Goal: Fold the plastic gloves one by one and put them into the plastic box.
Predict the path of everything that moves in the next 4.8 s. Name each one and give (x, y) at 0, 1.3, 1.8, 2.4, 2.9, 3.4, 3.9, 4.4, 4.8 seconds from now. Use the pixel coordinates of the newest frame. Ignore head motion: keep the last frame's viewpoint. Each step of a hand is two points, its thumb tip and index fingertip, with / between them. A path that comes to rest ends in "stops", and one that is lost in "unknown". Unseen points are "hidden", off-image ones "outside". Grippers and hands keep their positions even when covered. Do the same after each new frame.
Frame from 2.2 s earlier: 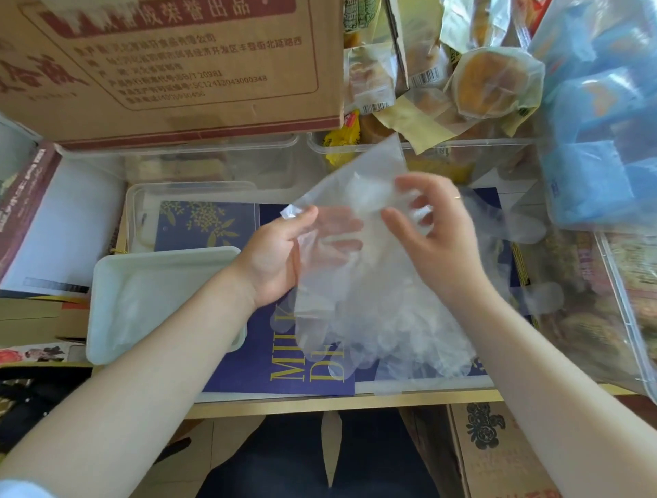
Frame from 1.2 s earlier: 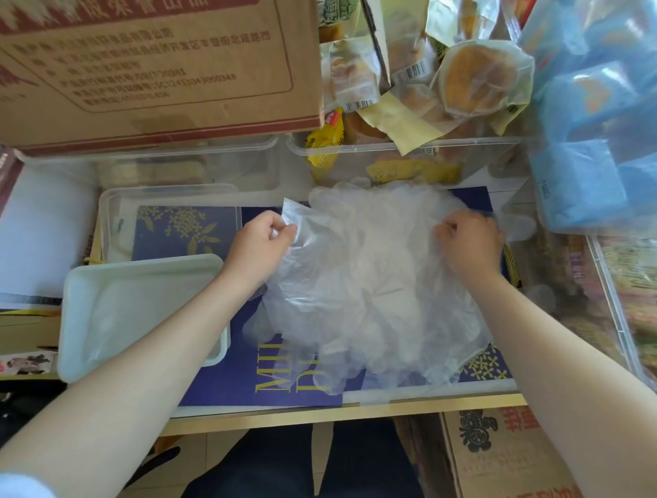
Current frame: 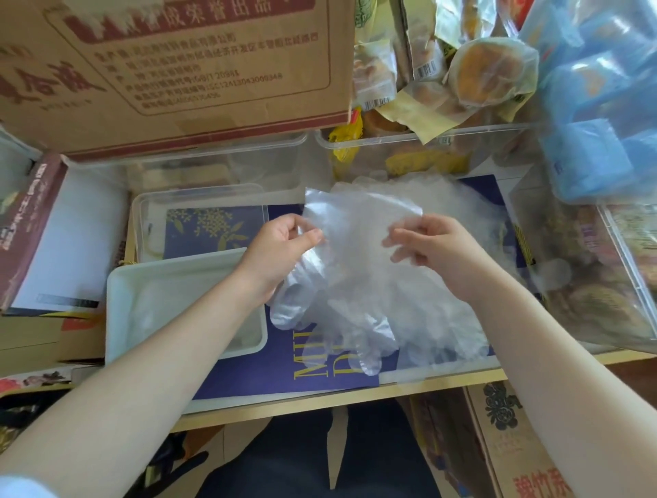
stack of clear plastic gloves: (347, 272) (366, 259) (361, 264) (302, 280) (316, 303) (324, 316) (333, 292) (321, 247) (400, 226)
clear plastic glove: hidden hidden hidden hidden (417, 275) (396, 303) (405, 270) (495, 225) hidden
left hand: (323, 232)/(319, 236) (324, 243)/(326, 242) (334, 245)/(341, 241) (284, 203)/(284, 223) (335, 243)/(339, 255) (373, 259)/(370, 277) (346, 229)/(355, 237) (293, 171)/(296, 182) (387, 180)/(397, 194)
right hand: (393, 227)/(388, 230) (393, 236)/(383, 238) (387, 245)/(376, 246) (408, 252)/(427, 229) (421, 236)/(424, 240) (391, 247)/(400, 244) (424, 229)/(437, 231) (528, 158)/(548, 174) (426, 201)/(437, 212)

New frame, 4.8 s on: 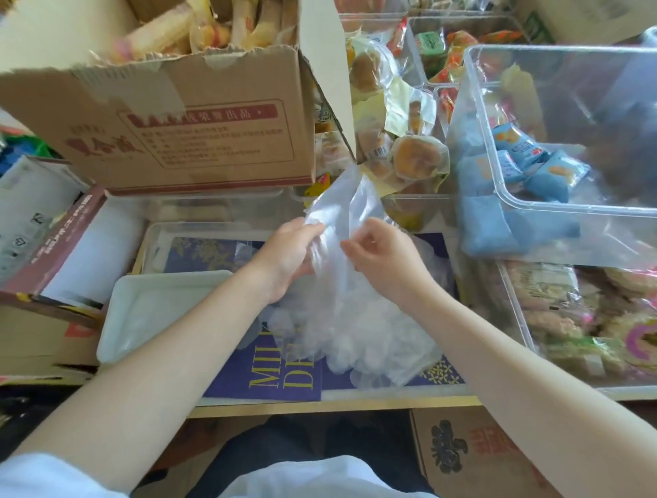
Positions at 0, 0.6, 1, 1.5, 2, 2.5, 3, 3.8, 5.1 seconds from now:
stack of clear plastic gloves: (328, 257) (357, 264) (358, 266) (361, 268) (353, 286) (339, 292) (333, 287) (329, 268) (300, 300)
left hand: (323, 224)/(329, 234) (339, 225)/(350, 226) (331, 246)/(345, 239) (328, 255)/(333, 256) (325, 261)/(326, 258) (319, 252)/(328, 257) (301, 240)/(309, 255) (308, 248)/(319, 264) (261, 255)/(268, 265)
right hand: (344, 240)/(355, 249) (358, 243)/(335, 249) (384, 228)/(411, 200) (384, 215)/(383, 236) (375, 242)/(358, 258) (392, 214)/(345, 242) (377, 237)/(370, 254) (376, 212)/(391, 237) (316, 272)/(326, 270)

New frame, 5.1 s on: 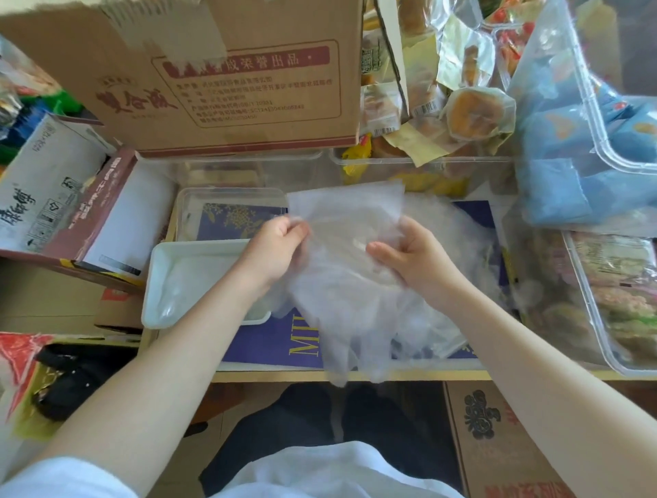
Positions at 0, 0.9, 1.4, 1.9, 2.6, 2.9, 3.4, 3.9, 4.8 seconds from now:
stack of clear plastic gloves: (347, 272) (257, 299) (271, 301) (291, 301) (293, 282) (290, 235) (300, 256) (279, 309) (263, 295)
clear plastic glove: hidden (353, 258) (346, 228) (388, 262) (393, 265) (404, 254) (386, 244) (381, 224) (294, 222)
left hand: (304, 224)/(313, 234) (248, 242)/(257, 240) (281, 246)/(285, 257) (295, 245)/(287, 260) (280, 220)/(279, 237) (265, 178)/(273, 183) (314, 202)/(303, 217) (336, 269)/(331, 246) (270, 212)/(266, 219)
right hand: (365, 242)/(376, 241) (348, 278)/(345, 252) (392, 226)/(389, 245) (404, 254)/(413, 255) (399, 235)/(393, 236) (403, 185)/(392, 198) (451, 142)/(431, 156) (398, 197)/(408, 196) (307, 241)/(314, 225)

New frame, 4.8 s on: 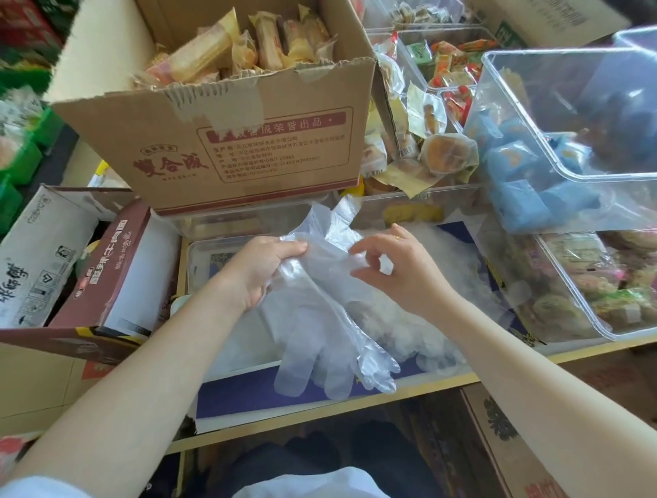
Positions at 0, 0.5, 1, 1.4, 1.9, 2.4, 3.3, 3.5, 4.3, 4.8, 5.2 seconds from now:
stack of clear plastic gloves: (313, 323) (302, 313) (307, 291) (326, 283) (406, 248) (435, 246) (410, 258) (406, 269) (431, 283) (422, 259) (412, 266)
clear plastic glove: (337, 252) (358, 282) (412, 268) (421, 303) hidden hidden hidden hidden hidden hidden hidden
left hand: (308, 247)/(308, 253) (302, 242)/(307, 248) (302, 236)/(298, 248) (322, 226)/(330, 244) (403, 212)/(402, 250) (426, 233)/(437, 229) (393, 228)/(412, 234) (406, 227)/(423, 241) (382, 249)/(399, 251) (390, 296)/(377, 311) (414, 245)/(396, 259)
right hand: (349, 267)/(352, 253) (381, 261)/(375, 275) (457, 237)/(451, 258) (413, 248)/(411, 266) (417, 209)/(411, 250) (443, 196)/(403, 238) (445, 234)/(430, 229) (425, 249)/(418, 233) (436, 226)/(428, 241) (455, 194)/(433, 214) (431, 211)/(453, 248)

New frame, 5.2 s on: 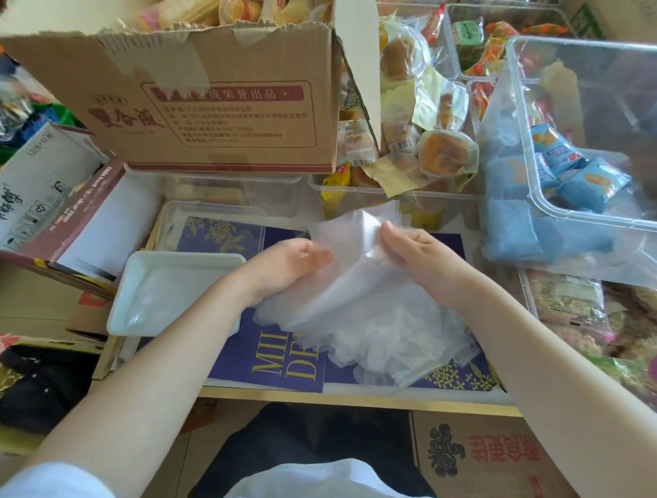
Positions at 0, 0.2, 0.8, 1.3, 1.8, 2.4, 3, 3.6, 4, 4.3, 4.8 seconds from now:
stack of clear plastic gloves: (344, 272) (335, 276) (313, 267) (300, 267) (298, 306) (276, 286) (275, 309) (293, 316) (297, 301) (264, 281) (248, 270)
clear plastic glove: hidden hidden hidden hidden hidden hidden (367, 317) (362, 266) (365, 280) (347, 278) (333, 288)
left hand: (344, 250)/(337, 260) (328, 256)/(337, 273) (284, 244)/(293, 243) (280, 264)/(287, 256) (273, 278)/(282, 271) (263, 230)/(263, 239) (289, 260)/(291, 264) (314, 270)/(333, 271) (319, 272)/(319, 271) (291, 260)/(300, 257) (264, 232)/(281, 230)
right hand: (377, 215)/(394, 262) (378, 213)/(368, 257) (345, 265)/(346, 283) (336, 251)/(336, 261) (330, 255)/(328, 265) (350, 313)/(368, 288) (391, 283)/(376, 292) (361, 277)/(370, 251) (357, 283)/(375, 259) (364, 268)/(402, 240) (332, 239)/(335, 243)

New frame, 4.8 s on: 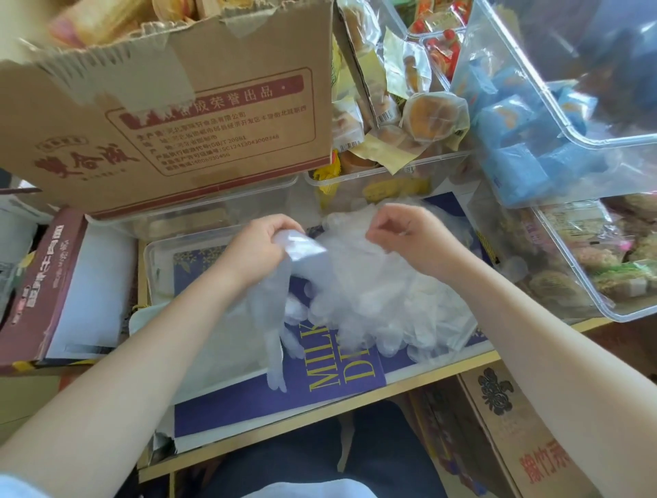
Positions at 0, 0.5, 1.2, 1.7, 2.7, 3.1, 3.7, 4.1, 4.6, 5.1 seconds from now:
stack of clear plastic gloves: (282, 293) (296, 266) (356, 271) (347, 283) (359, 301) (363, 302) (338, 310) (343, 325) (366, 353) (381, 342)
clear plastic glove: (385, 282) (438, 270) hidden hidden hidden hidden hidden hidden hidden hidden
clear plastic glove: hidden hidden hidden hidden hidden hidden hidden (424, 296) (419, 261) (432, 295)
left hand: (284, 247)/(305, 240) (294, 215)/(282, 227) (342, 236)/(367, 251) (344, 222)/(365, 254) (314, 310)/(324, 310) (329, 272)/(335, 272) (299, 249)/(299, 269) (312, 269)/(312, 287) (354, 287)/(365, 291) (381, 272)/(385, 269)
right hand: (366, 233)/(373, 237) (452, 214)/(456, 221) (348, 251)/(347, 256) (336, 260)/(324, 243) (391, 244)/(382, 261) (391, 253)/(371, 285) (414, 326)/(411, 316) (429, 303)/(423, 285) (444, 227)/(443, 242) (413, 241)/(416, 243)

